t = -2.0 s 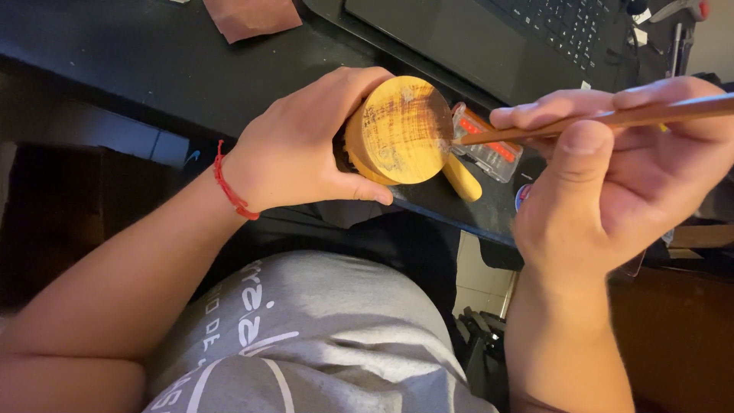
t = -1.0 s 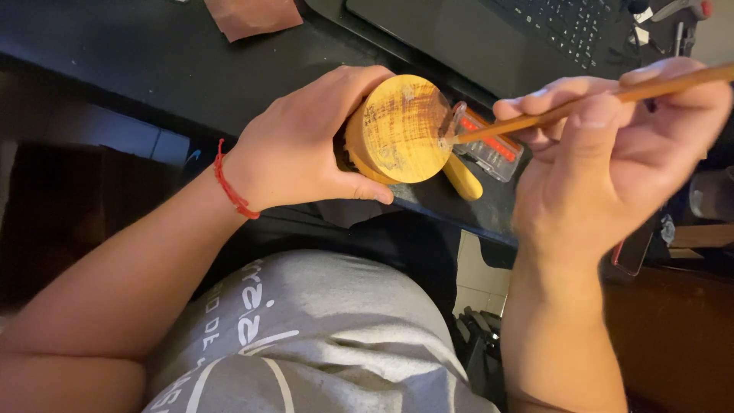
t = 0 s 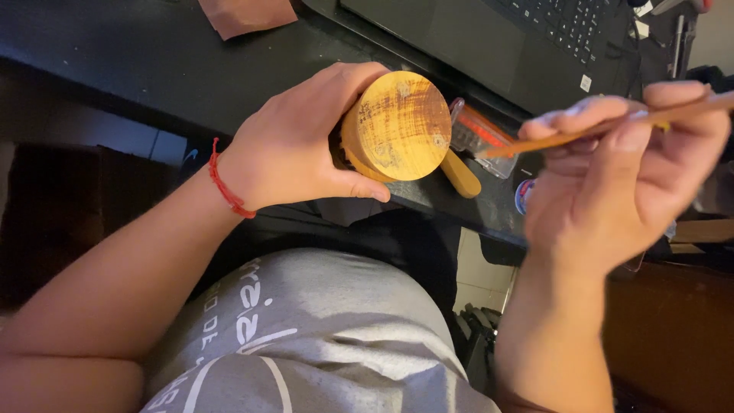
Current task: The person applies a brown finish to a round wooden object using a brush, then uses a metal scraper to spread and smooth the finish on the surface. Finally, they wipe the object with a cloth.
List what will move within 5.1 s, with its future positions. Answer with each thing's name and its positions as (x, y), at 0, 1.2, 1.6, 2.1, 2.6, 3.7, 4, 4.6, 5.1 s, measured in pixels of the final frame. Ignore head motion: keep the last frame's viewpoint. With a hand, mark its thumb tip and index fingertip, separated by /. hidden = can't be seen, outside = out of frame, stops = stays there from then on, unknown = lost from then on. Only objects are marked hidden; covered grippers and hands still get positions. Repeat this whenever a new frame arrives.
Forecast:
long thin wooden stick: (614, 125) (600, 119) (591, 107) (584, 103) (573, 104) (550, 111) (544, 118) (604, 190) (575, 178)
right hand: (637, 119)/(661, 98) (595, 113)/(611, 105) (590, 104)/(601, 95) (580, 103)/(589, 95) (581, 98)/(583, 93) (557, 107)/(560, 103) (554, 118)/(559, 109) (591, 191)/(610, 185) (546, 173)/(576, 165)

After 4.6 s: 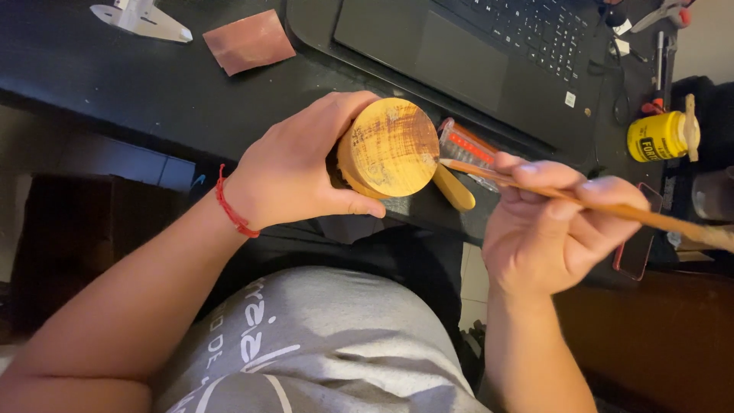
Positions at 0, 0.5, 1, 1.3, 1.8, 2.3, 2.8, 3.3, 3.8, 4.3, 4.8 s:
long thin wooden stick: (579, 198) (547, 189) (522, 168) (523, 173) (526, 162) (531, 164) (526, 161) (524, 165) (524, 169) (528, 179) (509, 215)
right hand: (568, 201)/(584, 194) (521, 185)/(549, 177) (506, 166)/(528, 161) (496, 166)/(524, 159) (504, 159)/(529, 152) (508, 158)/(532, 155) (500, 156)/(526, 150) (502, 159)/(528, 153) (500, 163)/(531, 156) (516, 174)/(545, 171) (488, 208)/(518, 201)

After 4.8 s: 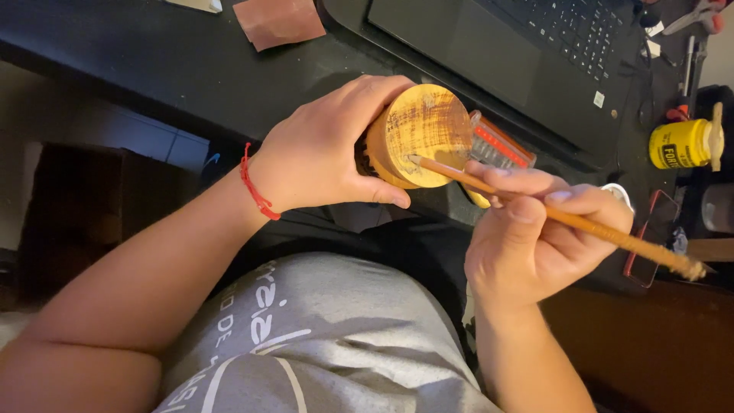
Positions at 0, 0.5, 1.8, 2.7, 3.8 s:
long thin wooden stick: (550, 213) (549, 254) (492, 197) (484, 199) (527, 148)
right hand: (531, 204)/(559, 200) (519, 236)/(550, 248) (476, 188)/(479, 190) (481, 200)/(470, 182) (531, 156)/(517, 126)

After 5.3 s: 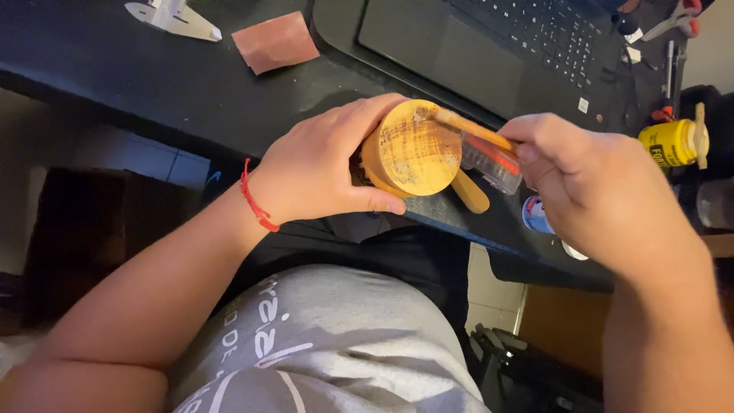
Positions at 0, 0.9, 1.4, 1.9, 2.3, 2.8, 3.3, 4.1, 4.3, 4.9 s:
round wooden object: (414, 149) (413, 149) (411, 149) (411, 150) (413, 150) (414, 149) (418, 149) (459, 163) stops
long thin wooden stick: (516, 148) (502, 132) (554, 93) (525, 95) (495, 113) (506, 100) (588, 115) (685, 259) (700, 251) (655, 195)
left hand: (398, 214)/(408, 107) (396, 213)/(409, 107) (397, 212)/(405, 105) (396, 212)/(405, 105) (399, 214)/(410, 107) (401, 212)/(407, 102) (400, 212)/(410, 106) (342, 229)/(310, 143) (483, 298)/(506, 219) (581, 239)/(595, 194)
right hand: (524, 153)/(513, 136) (494, 129)/(484, 119) (510, 81)/(490, 86) (513, 92)/(517, 87) (469, 110)/(481, 124) (476, 98)/(487, 100) (563, 109)/(583, 113) (705, 261)/(684, 262) outside/(709, 282) (685, 208)/(676, 232)

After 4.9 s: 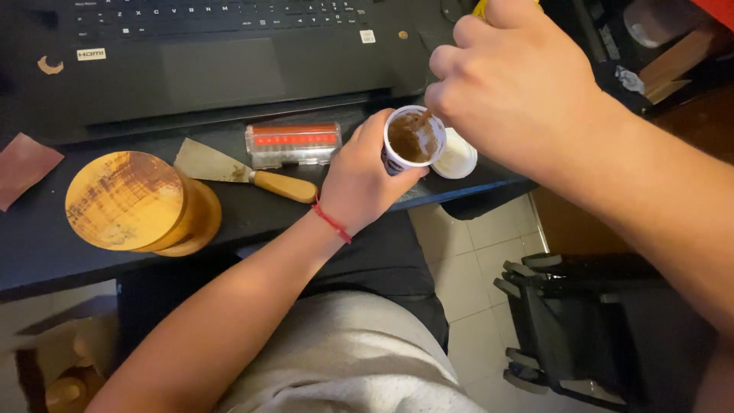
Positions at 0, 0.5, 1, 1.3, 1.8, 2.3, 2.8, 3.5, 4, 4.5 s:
round wooden object: (140, 204) (140, 204) (140, 204) (140, 204) (140, 204) (153, 210) (179, 203) stops
long thin wooden stick: (442, 94) (427, 120) (473, 97) (528, 119) (297, 146) (216, 167) (233, 164) (262, 170) (247, 174) (240, 163)
left hand: (423, 171)/(406, 122) (421, 178)/(411, 120) (420, 178)/(414, 120) (420, 192)/(384, 101) (218, 278)/(190, 288) (188, 272)/(97, 149) (212, 261)/(126, 147) (209, 263)/(129, 151) stops
right hand: (480, 87)/(479, 118) (457, 67)/(471, 113) (478, 87)/(470, 96) (549, 95)/(518, 117) (318, 150)/(286, 141) (232, 167)/(191, 163) (242, 163)/(218, 170) (261, 170)/(241, 160) (263, 180)/(227, 170) (243, 161)/(216, 163)

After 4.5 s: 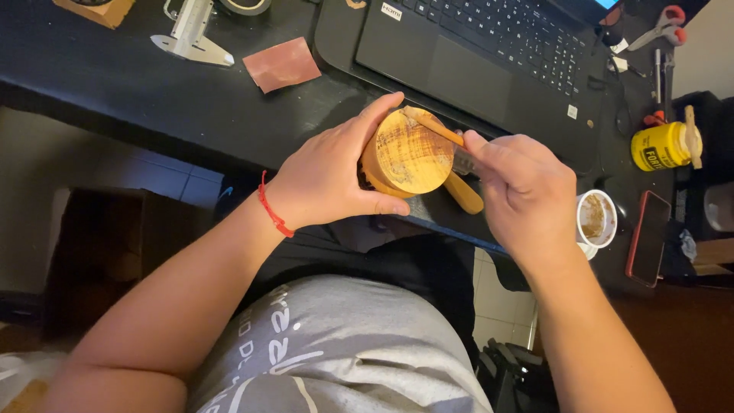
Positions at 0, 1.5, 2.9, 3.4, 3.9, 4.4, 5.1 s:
long thin wooden stick: (482, 153) (507, 157) (659, 292) (623, 240) (620, 245) (633, 243) (667, 216)
round white plastic lid: (585, 248) (585, 248) (585, 248) (585, 248) (585, 248) (607, 239) (638, 220)
left hand: (406, 214)/(401, 97) (403, 215)/(401, 100) (399, 207)/(400, 87) (389, 190)/(396, 103) (397, 199)/(400, 103) (399, 205)/(398, 104) (399, 206)/(395, 103)
right hand: (479, 151)/(465, 142) (514, 159)/(501, 150) (655, 294)/(654, 279) (622, 236)/(614, 233) (619, 241)/(612, 236) (585, 259)/(641, 209) (612, 253)/(670, 184)

